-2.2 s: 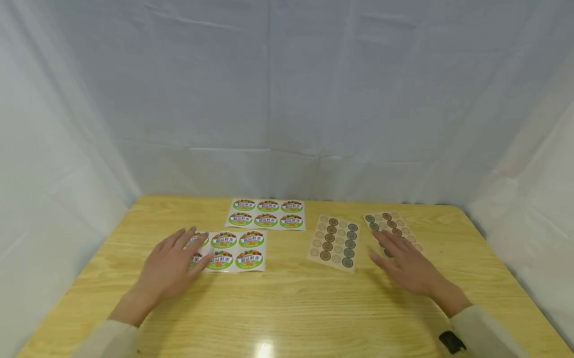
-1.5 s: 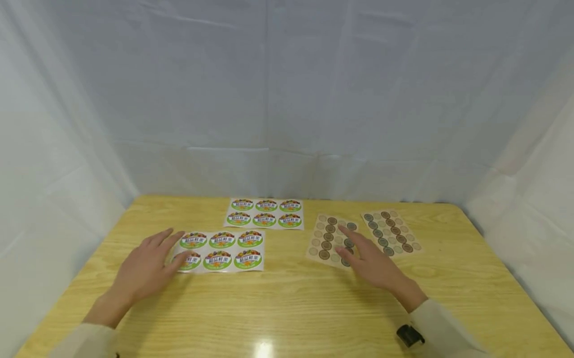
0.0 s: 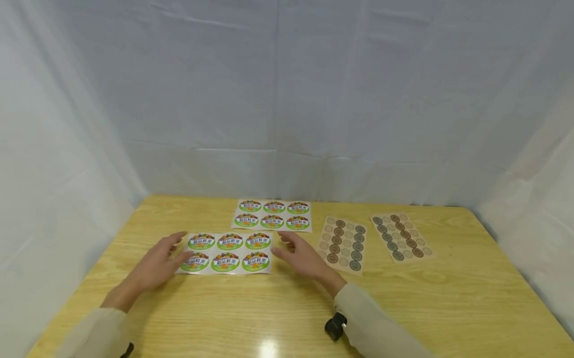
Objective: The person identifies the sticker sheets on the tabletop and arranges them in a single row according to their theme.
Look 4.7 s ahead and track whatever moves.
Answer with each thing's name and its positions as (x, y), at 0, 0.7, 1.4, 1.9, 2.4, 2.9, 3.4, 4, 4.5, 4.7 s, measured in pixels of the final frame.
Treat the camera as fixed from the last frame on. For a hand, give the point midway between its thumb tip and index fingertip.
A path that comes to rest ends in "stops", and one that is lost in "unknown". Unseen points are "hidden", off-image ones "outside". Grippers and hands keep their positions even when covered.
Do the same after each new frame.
right hand: (269, 237) (262, 237) (260, 237) stops

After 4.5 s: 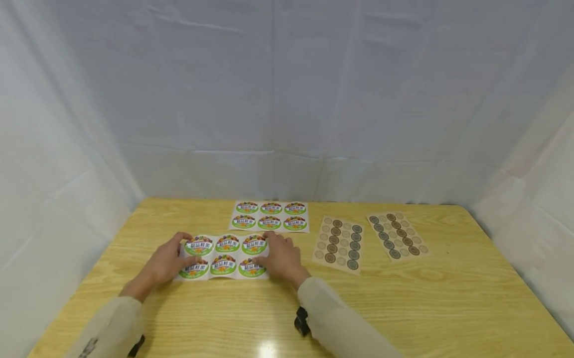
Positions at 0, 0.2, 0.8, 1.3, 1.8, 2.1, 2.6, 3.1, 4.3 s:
white sheet of oval fruit stickers: (225, 255) (226, 256) (215, 264) (194, 274) (173, 281) (164, 282) (159, 284) stops
left hand: (193, 245) (193, 244) (180, 249) (160, 257) (139, 264) (130, 266) (128, 268) stops
right hand: (253, 244) (256, 242) (247, 243) (225, 252) (205, 261) (199, 263) (199, 272) stops

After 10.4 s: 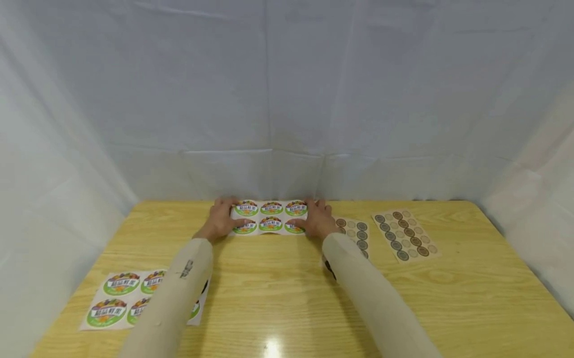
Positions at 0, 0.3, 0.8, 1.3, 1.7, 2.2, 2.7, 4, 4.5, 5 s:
white sheet of oval fruit stickers: (271, 217) (271, 216) (270, 216) (270, 221) (269, 234) (267, 254) (260, 278) (261, 290) stops
left hand: (238, 210) (238, 210) (238, 209) (239, 210) (233, 222) (228, 240) (221, 262) (219, 283) (220, 282) (227, 275)
right hand: (289, 209) (288, 209) (287, 208) (290, 205) (290, 217) (289, 237) (282, 259) (286, 277) (287, 276) (305, 260)

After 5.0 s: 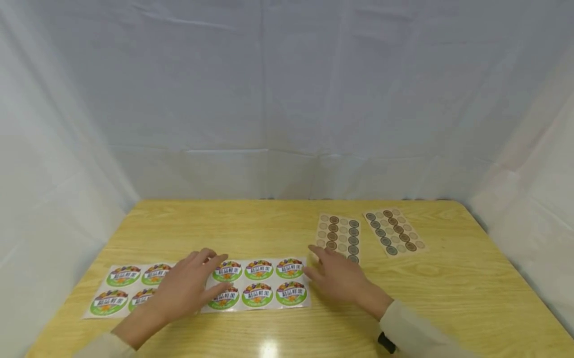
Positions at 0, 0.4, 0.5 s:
left hand: (226, 268) (245, 251) (253, 245)
right hand: (299, 254) (324, 238) (330, 235)

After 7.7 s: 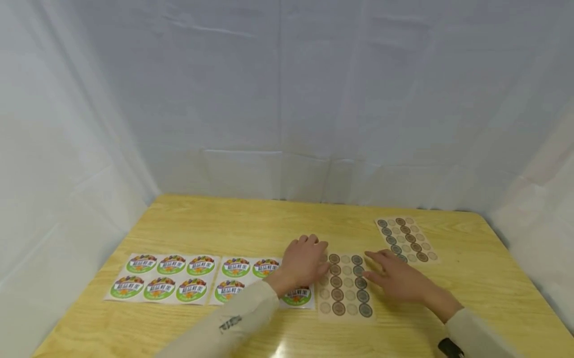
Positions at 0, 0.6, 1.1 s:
left hand: (320, 250) (337, 242) (357, 238)
right hand: (353, 259) (387, 243) (399, 228)

